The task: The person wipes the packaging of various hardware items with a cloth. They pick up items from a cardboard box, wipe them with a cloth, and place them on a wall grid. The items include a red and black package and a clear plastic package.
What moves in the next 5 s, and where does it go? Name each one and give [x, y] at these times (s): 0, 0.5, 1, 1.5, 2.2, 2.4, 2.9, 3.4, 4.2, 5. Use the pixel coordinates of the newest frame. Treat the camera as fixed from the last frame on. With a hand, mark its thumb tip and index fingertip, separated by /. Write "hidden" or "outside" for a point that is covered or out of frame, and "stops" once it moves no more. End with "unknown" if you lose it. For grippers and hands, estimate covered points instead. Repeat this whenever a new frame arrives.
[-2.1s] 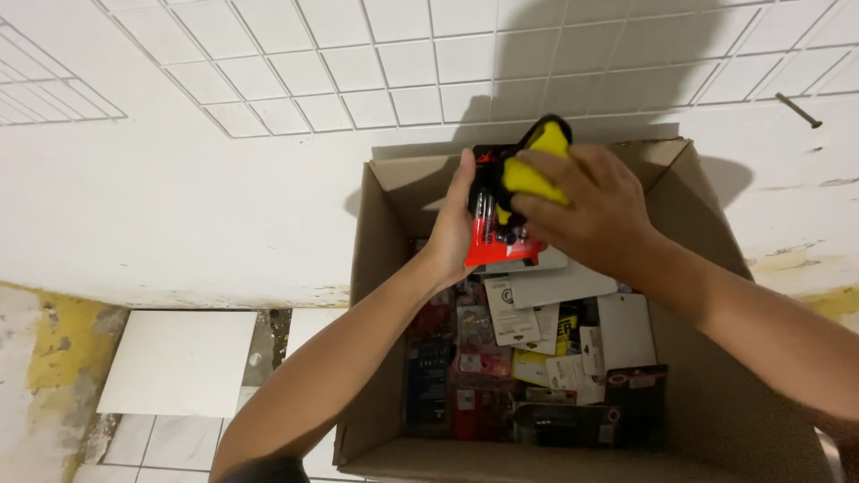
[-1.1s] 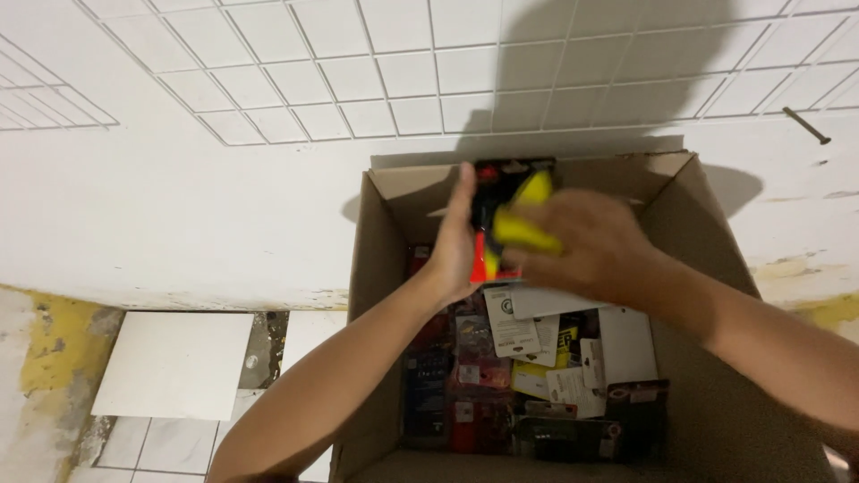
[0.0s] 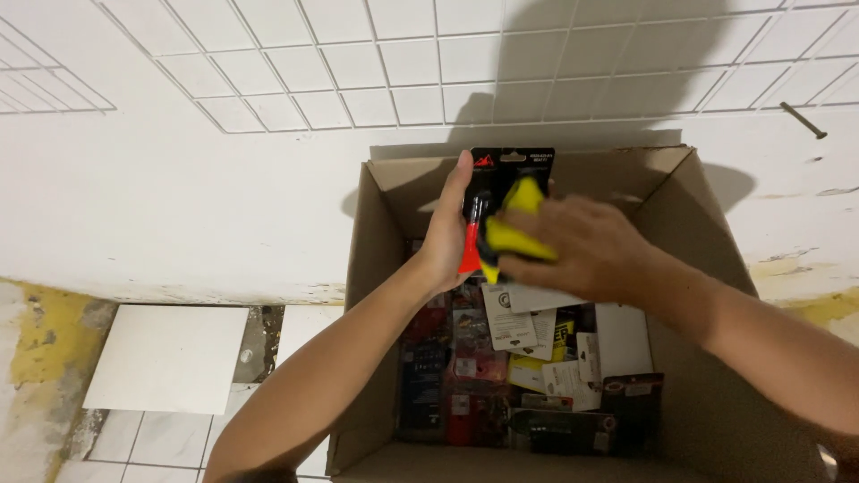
red and black blister package: [502, 208] [503, 223] [501, 225] [497, 243] [502, 197] [499, 219] [503, 205] [481, 180] [518, 231] [512, 220]
yellow and gray cloth: [515, 228] [536, 191] [541, 190] [527, 194] [513, 239] [546, 183] [551, 165] [498, 256] [561, 180] [524, 215]
left hand: [465, 163]/[494, 167] [471, 158]/[539, 198] [479, 157]/[545, 199] [487, 184]/[532, 189] [448, 120]/[538, 145] [477, 156]/[538, 179] [446, 133]/[519, 151] [392, 130]/[499, 129] [475, 169]/[552, 211] [468, 166]/[537, 184]
right hand: [527, 250]/[502, 255] [525, 222]/[518, 178] [540, 197]/[527, 213] [531, 209]/[524, 229] [511, 258]/[506, 279] [538, 204]/[532, 209] [536, 219]/[541, 198] [500, 281]/[491, 286] [552, 207]/[560, 170] [520, 251]/[516, 240]

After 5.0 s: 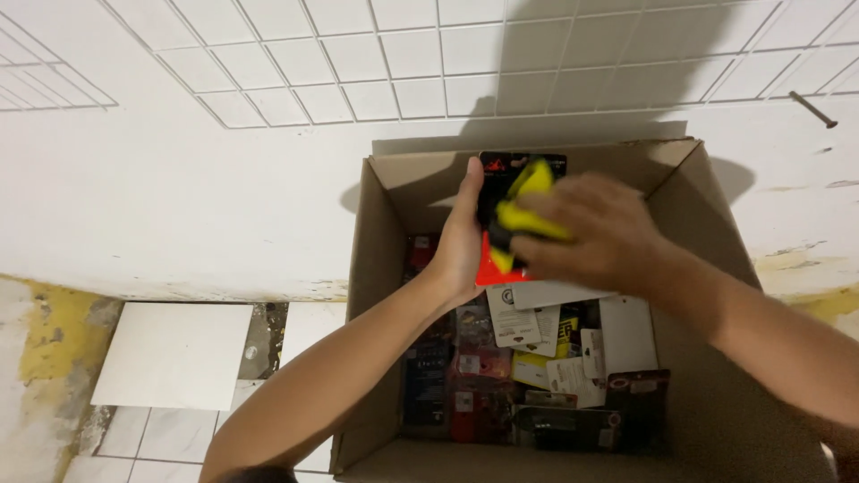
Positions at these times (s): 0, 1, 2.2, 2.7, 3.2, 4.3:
red and black blister package: [513, 217] [515, 226] [522, 230] [519, 240] [522, 240] [500, 199]
yellow and gray cloth: [525, 212] [562, 169] [554, 180] [541, 182] [545, 176] [504, 255]
left hand: [468, 162]/[538, 181] [472, 162]/[546, 197] [510, 172]/[482, 139] [492, 158]/[549, 187] [503, 160]/[563, 194] [454, 140]/[480, 155]
right hand: [521, 249]/[517, 238] [548, 188]/[553, 167] [519, 205]/[556, 158] [535, 208]/[544, 158] [536, 210]/[536, 162] [503, 292]/[498, 270]

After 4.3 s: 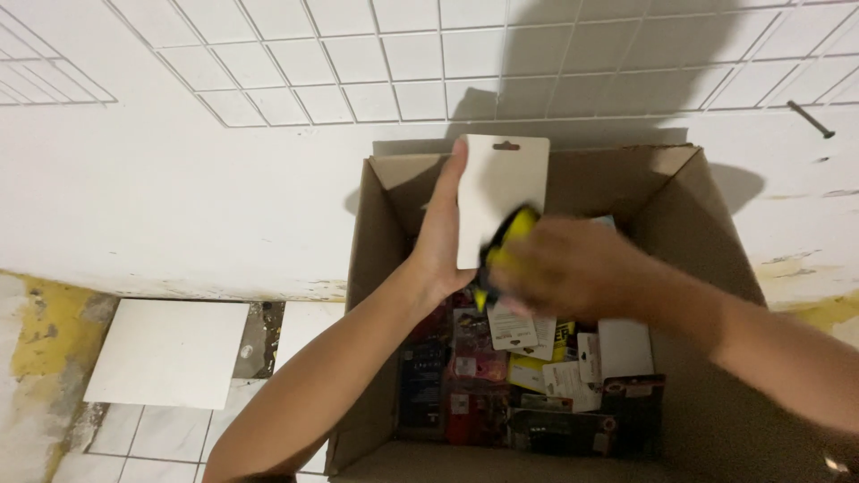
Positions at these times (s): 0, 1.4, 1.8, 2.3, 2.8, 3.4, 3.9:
red and black blister package: [502, 199] [520, 212] [517, 221] [514, 221] [510, 223] [518, 216] [523, 211]
yellow and gray cloth: [505, 255] [491, 266] [515, 228] [509, 229] [506, 225] [494, 265] [494, 251]
left hand: [457, 139]/[483, 155] [479, 168]/[524, 196] [500, 173]/[521, 228] [494, 170]/[524, 221] [486, 171]/[533, 199] [489, 171]/[524, 201] [492, 178]/[525, 204]
right hand: [503, 291]/[499, 269] [493, 302]/[476, 292] [493, 279]/[523, 236] [504, 269]/[503, 241] [505, 268]/[502, 243] [501, 302]/[491, 281] [503, 284]/[502, 273]

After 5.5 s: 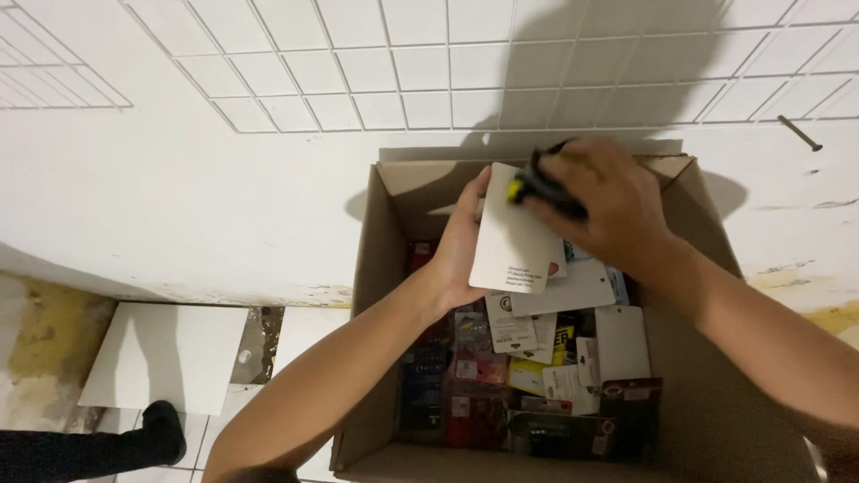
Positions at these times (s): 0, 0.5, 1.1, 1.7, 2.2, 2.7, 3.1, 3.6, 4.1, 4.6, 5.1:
red and black blister package: [515, 232] [511, 227] [485, 223] [516, 202] outside hidden hidden outside outside outside hidden
yellow and gray cloth: [545, 185] [535, 196] [555, 239] outside stops
left hand: [489, 163]/[545, 192] [482, 166]/[538, 194] [484, 158]/[487, 188] [499, 181]/[484, 165] outside unknown
right hand: [535, 202]/[545, 155] [529, 226]/[529, 171] [541, 231]/[543, 202] [541, 222]/[544, 187] outside unknown

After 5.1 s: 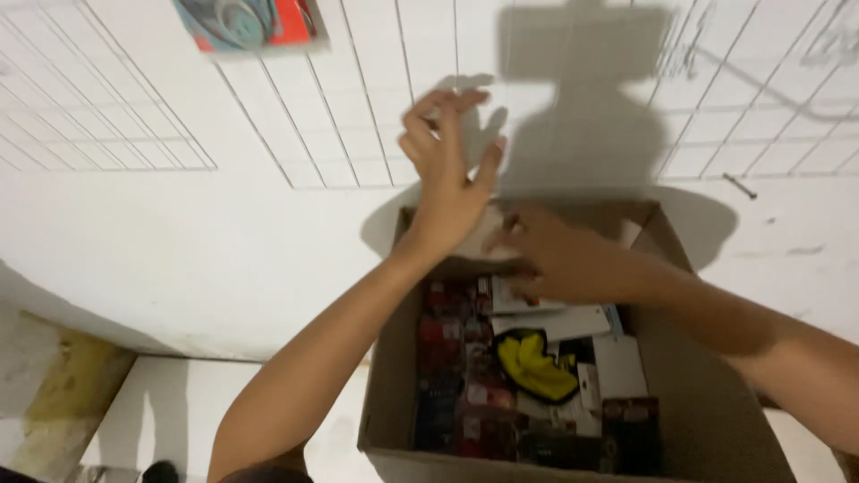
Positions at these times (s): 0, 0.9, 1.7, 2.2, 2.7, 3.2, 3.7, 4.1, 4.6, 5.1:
yellow and gray cloth: [534, 365] [553, 323] [566, 239] [522, 275] [516, 251] [535, 248] [543, 256] [565, 258] [568, 213] [542, 240]
clear plastic package with red card: [486, 377] [486, 377] [503, 302] [480, 289] [501, 296] [490, 249] [488, 253] [488, 248] [502, 262] [487, 249]
left hand: [499, 142]/[482, 89] [486, 361]/[493, 342] [496, 308]/[503, 293] [482, 285]/[486, 270] [506, 294]/[510, 268] [490, 258]/[494, 237] [487, 272]/[486, 262] [488, 254]/[483, 242] [508, 251]/[510, 241] [524, 269]/[507, 236]
right hand: [508, 287]/[495, 253] [567, 332]/[553, 316] [558, 254]/[559, 207] [535, 296]/[498, 258] [526, 274]/[504, 248] [542, 280]/[518, 247] [549, 280]/[530, 251] [565, 271]/[554, 237] [568, 226]/[570, 194] [521, 285]/[529, 224]

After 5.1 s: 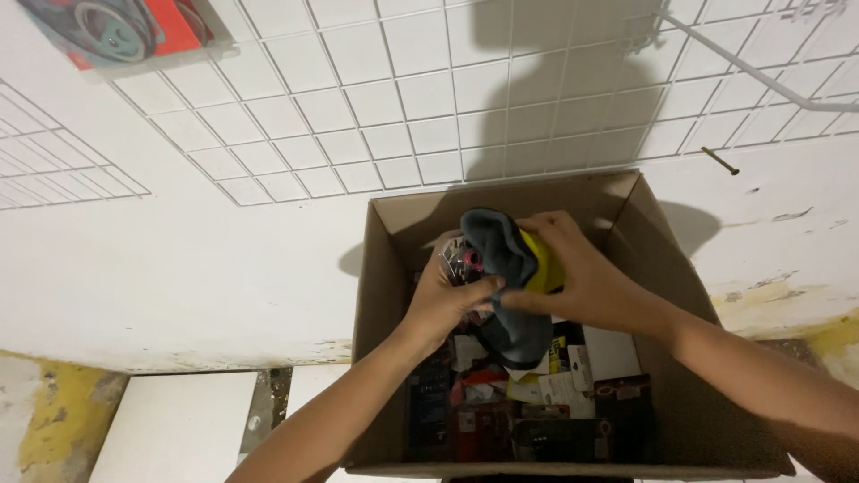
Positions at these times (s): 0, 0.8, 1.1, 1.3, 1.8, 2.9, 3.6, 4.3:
yellow and gray cloth: [515, 278] [496, 261] [521, 260] [573, 232] [506, 241] [496, 273] [496, 263] [494, 285]
clear plastic package with red card: [463, 266] [435, 236] [448, 246] [472, 252] [480, 286] [467, 272] [498, 310] [484, 274]
left hand: [505, 282]/[485, 243] [461, 253]/[452, 232] [473, 258]/[459, 229] [482, 260]/[464, 231] [451, 236]/[512, 253] [456, 239]/[498, 227] [482, 256]/[511, 281] [466, 228]/[519, 256]
right hand: [503, 300]/[509, 229] [497, 328]/[489, 215] [544, 280]/[538, 182] [583, 226]/[600, 169] [506, 275]/[483, 231] [487, 313]/[482, 286] [486, 278]/[477, 256] [506, 319]/[489, 310]

